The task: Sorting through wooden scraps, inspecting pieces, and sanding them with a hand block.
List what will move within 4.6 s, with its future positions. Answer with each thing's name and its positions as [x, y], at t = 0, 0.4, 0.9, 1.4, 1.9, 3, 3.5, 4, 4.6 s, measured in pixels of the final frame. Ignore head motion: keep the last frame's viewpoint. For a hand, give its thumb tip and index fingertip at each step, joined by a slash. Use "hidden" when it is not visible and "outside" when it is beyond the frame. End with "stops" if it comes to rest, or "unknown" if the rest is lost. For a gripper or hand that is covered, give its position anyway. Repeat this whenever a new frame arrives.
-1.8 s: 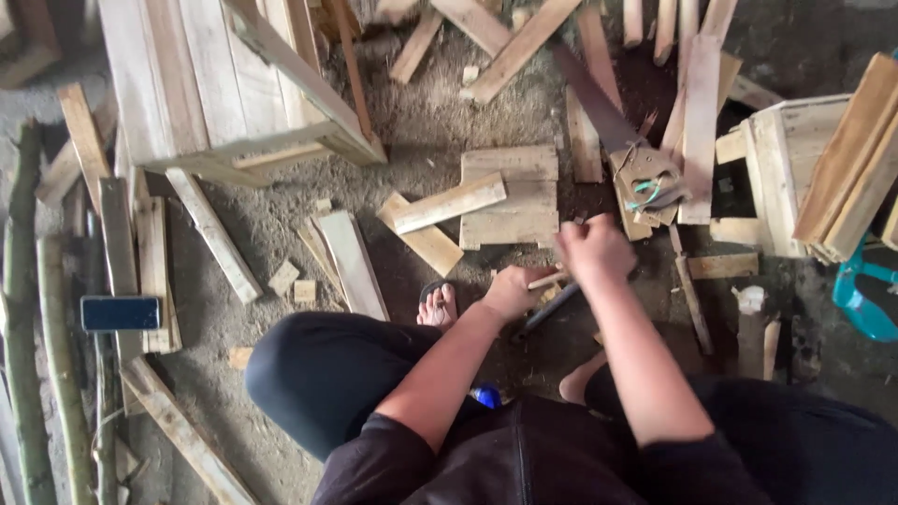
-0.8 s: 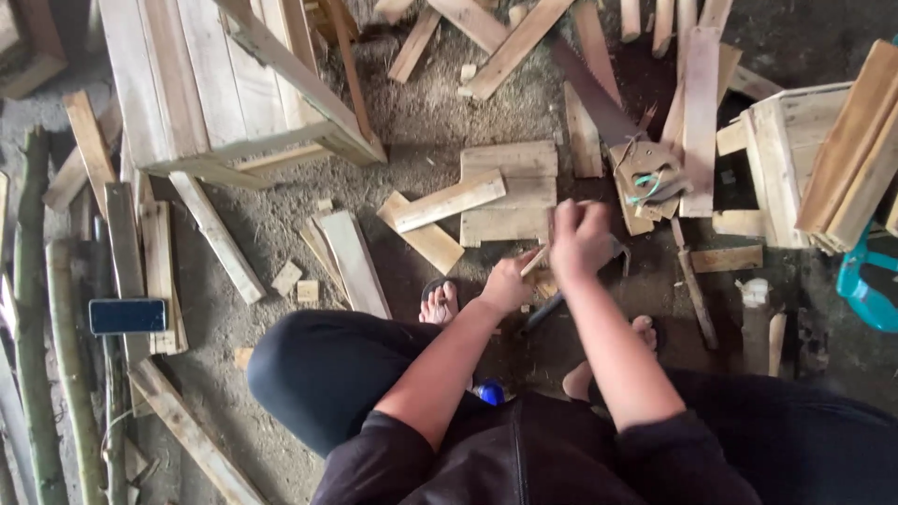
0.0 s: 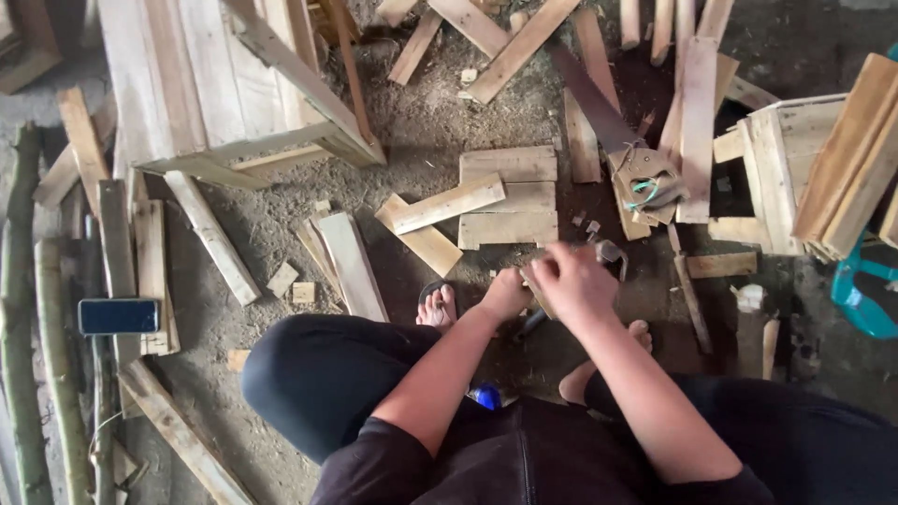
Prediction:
short yellowish wooden plank: [528, 282] [544, 284] [526, 266] [549, 293] [530, 226] [531, 249] [542, 248] [539, 243] [533, 229]
dark reddish sandpaper block: [540, 286] [568, 268] [616, 247] [588, 307] [656, 236] [545, 257] [547, 269] [539, 254] [562, 228]
left hand: [527, 287]/[526, 282] [543, 291]/[541, 284] [553, 275]/[550, 273] [578, 304]/[595, 291] [546, 229]/[554, 220] [545, 259]/[544, 253] [548, 262]/[552, 244] [548, 251]/[553, 236] [534, 238]/[543, 213]
right hand: [533, 253]/[546, 247] [565, 247]/[578, 249] [613, 216]/[609, 212] [602, 267]/[623, 222] [680, 181]/[662, 206] [536, 243]/[548, 237] [530, 245]/[546, 237] [527, 229]/[545, 220] [563, 190]/[572, 192]

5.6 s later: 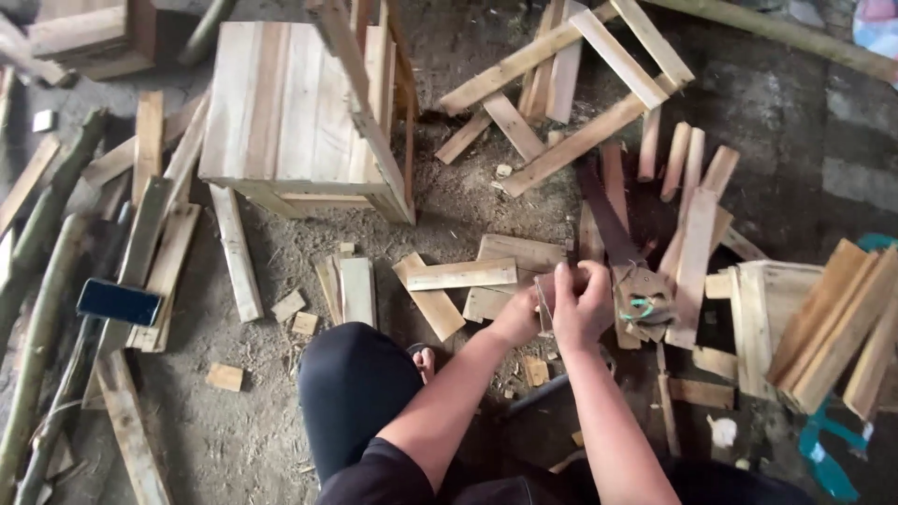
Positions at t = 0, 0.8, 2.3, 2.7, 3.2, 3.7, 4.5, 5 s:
short yellowish wooden plank: [537, 309] [553, 329] [542, 302] [534, 309] [530, 313] [539, 312] [510, 304] [519, 308]
dark reddish sandpaper block: [547, 300] [556, 316] [590, 301] [537, 315] [541, 312] [549, 282] [531, 285] [530, 303]
left hand: [540, 319]/[555, 303] [539, 332]/[547, 321] [537, 312]/[552, 293] [541, 320]/[550, 307] [533, 325]/[542, 310] [534, 322]/[536, 310] [523, 317]/[532, 303] [526, 317]/[528, 310]
right hand: [565, 266]/[579, 268] [560, 300]/[566, 308] [606, 275]/[607, 275] [554, 287]/[567, 278] [541, 283]/[551, 294] [553, 267]/[560, 271] [532, 265]/[550, 259] [542, 284]/[543, 285]

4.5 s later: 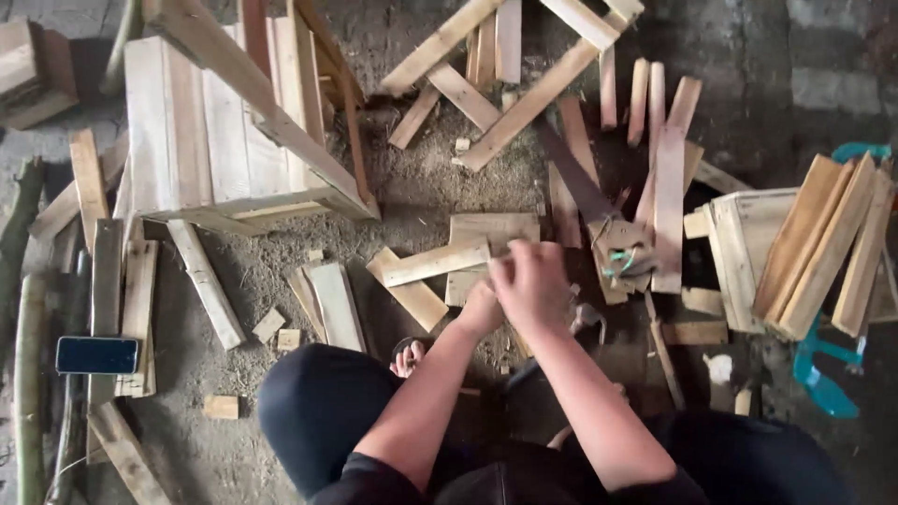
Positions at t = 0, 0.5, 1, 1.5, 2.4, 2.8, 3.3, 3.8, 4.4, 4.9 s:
short yellowish wooden plank: [492, 290] [503, 292] [511, 290] [519, 289] [529, 288] [522, 293] [521, 287] [517, 297] [522, 301] [515, 293]
dark reddish sandpaper block: [502, 274] [506, 290] [505, 278] [522, 288] [541, 273] [550, 276] [555, 265] [553, 249] [541, 252] [514, 290]
left hand: [507, 301]/[514, 285] [512, 300]/[513, 292] [510, 302]/[510, 293] [526, 298]/[528, 285] [522, 301]/[528, 286] [517, 308]/[524, 287] [513, 300]/[520, 279] [507, 304]/[521, 282] [516, 314]/[520, 296] [520, 297]/[519, 293]
right hand: [499, 253]/[517, 242] [515, 269]/[517, 269] [504, 262]/[514, 239] [521, 269]/[538, 249] [542, 254]/[550, 248] [555, 263]/[555, 271] [557, 252]/[563, 244] [562, 228]/[574, 222] [547, 232]/[554, 226] [520, 263]/[531, 256]

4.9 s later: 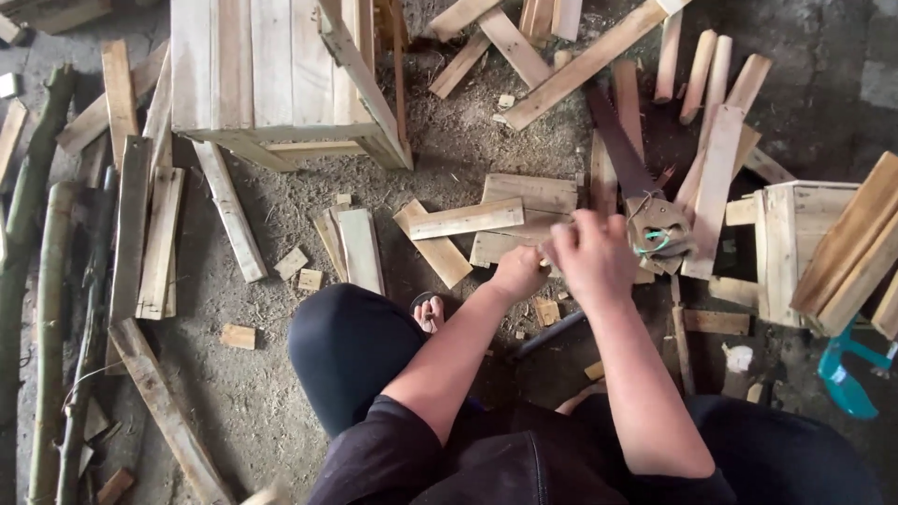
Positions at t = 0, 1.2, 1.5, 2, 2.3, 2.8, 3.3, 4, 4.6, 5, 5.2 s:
short yellowish wooden plank: [543, 262] [562, 278] [557, 267] [547, 254] [534, 254] [550, 254] [542, 256] [540, 238] [547, 241] [541, 246] [548, 253]
dark reddish sandpaper block: [551, 254] [566, 259] [600, 273] [585, 251] [546, 261] [588, 243] [565, 219] [587, 233] [584, 244] [598, 221] [583, 251]
left hand: [548, 267]/[547, 263] [549, 282]/[551, 277] [551, 274]/[557, 257] [541, 267]/[547, 252] [538, 267]/[538, 260] [542, 269]/[549, 251] [539, 262]/[547, 244] [536, 254]/[547, 231] [543, 250]/[549, 238] [540, 255]/[544, 246] [558, 264]/[561, 254]
right hand: [562, 227]/[573, 221] [574, 252]/[582, 250] [601, 243]/[611, 233] [587, 232]/[601, 224] [556, 243]/[568, 226] [596, 219]/[609, 215] [568, 201]/[588, 191] [610, 209]/[622, 199] [585, 215]/[596, 203] [599, 201]/[617, 191] [571, 205]/[574, 188]

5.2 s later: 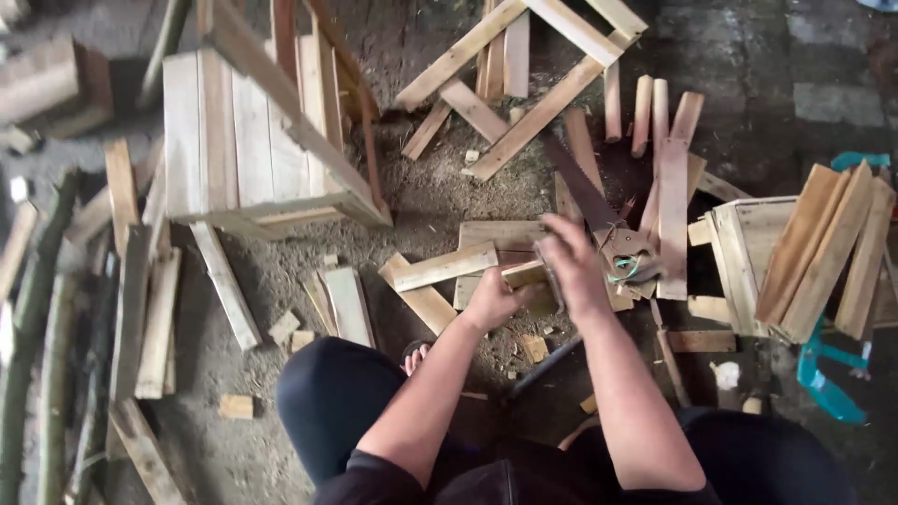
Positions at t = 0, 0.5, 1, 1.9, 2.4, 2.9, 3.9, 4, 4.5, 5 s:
short yellowish wooden plank: [526, 281] [561, 331] [462, 238] [457, 323] [475, 307] [416, 268] [483, 308] [484, 305] [462, 243] [489, 281]
dark reddish sandpaper block: [551, 276] [554, 264] [548, 321] [516, 281] [490, 249] [481, 333] [504, 251] [503, 254] [541, 347] [553, 296]
left hand: [537, 290]/[538, 281] [575, 303]/[565, 306] [411, 200]/[401, 189] [448, 252]/[453, 229] [479, 267]/[475, 256] [392, 229]/[398, 238] [480, 256]/[487, 282] [485, 255]/[492, 281] [445, 211]/[448, 219] [460, 256]/[459, 250]
right hand: [532, 236]/[538, 219] [561, 247]/[521, 235] [551, 302]/[551, 300] [435, 295]/[446, 257] [478, 207]/[482, 182] [461, 333]/[485, 305] [480, 244]/[493, 210] [513, 239]/[506, 203] [529, 326]/[551, 318] [554, 278]/[558, 274]

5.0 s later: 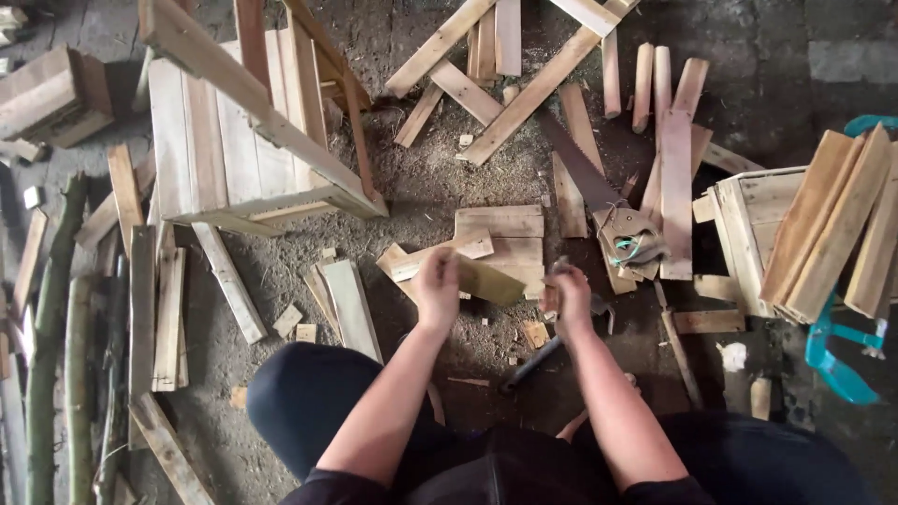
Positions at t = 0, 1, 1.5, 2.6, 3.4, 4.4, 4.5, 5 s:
short yellowish wooden plank: [485, 282] [463, 278] [458, 267] [473, 268] stops
dark reddish sandpaper block: [553, 292] [510, 272] [447, 302] [451, 288] [459, 304] [453, 287] [491, 274] [488, 290]
left hand: [455, 257]/[453, 251] [426, 271]/[441, 273] [417, 265]/[431, 250] [424, 262]/[424, 248] [440, 268]/[433, 245] [436, 249]/[456, 262] [455, 247]/[454, 259] [456, 267]/[466, 271]
right hand: [553, 274]/[557, 268] [510, 288]/[503, 265] [462, 321]/[446, 287] [463, 303]/[450, 293] [469, 332]/[455, 294] [474, 307]/[462, 288] [496, 296]/[489, 285] [488, 310]/[481, 274]

